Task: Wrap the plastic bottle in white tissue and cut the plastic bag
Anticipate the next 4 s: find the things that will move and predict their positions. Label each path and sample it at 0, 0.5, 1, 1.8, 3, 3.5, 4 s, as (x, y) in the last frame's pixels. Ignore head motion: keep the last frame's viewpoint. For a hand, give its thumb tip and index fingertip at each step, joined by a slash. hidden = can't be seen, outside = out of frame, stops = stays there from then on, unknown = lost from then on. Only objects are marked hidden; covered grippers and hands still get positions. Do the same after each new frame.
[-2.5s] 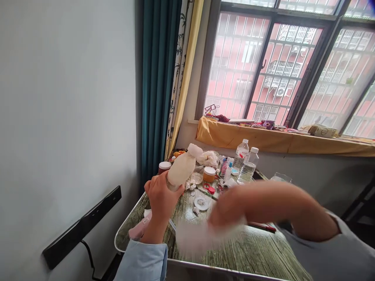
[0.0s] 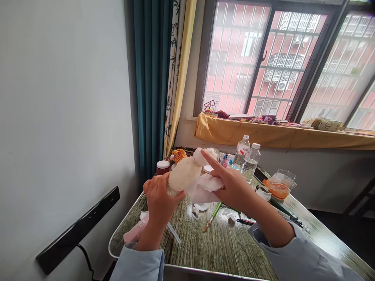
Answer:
tissue-covered plastic bottle: (186, 173) (188, 172) (186, 172) hidden hidden (176, 172) (176, 173)
white tissue sheet: (205, 188) (205, 188) (204, 189) (228, 195) (191, 175) (192, 176) (191, 179)
right hand: (216, 188)/(201, 151) (216, 186)/(209, 147) (213, 187)/(205, 151) (235, 185)/(221, 181) (190, 162)/(177, 150) (192, 164)/(180, 152) (190, 167)/(178, 153)

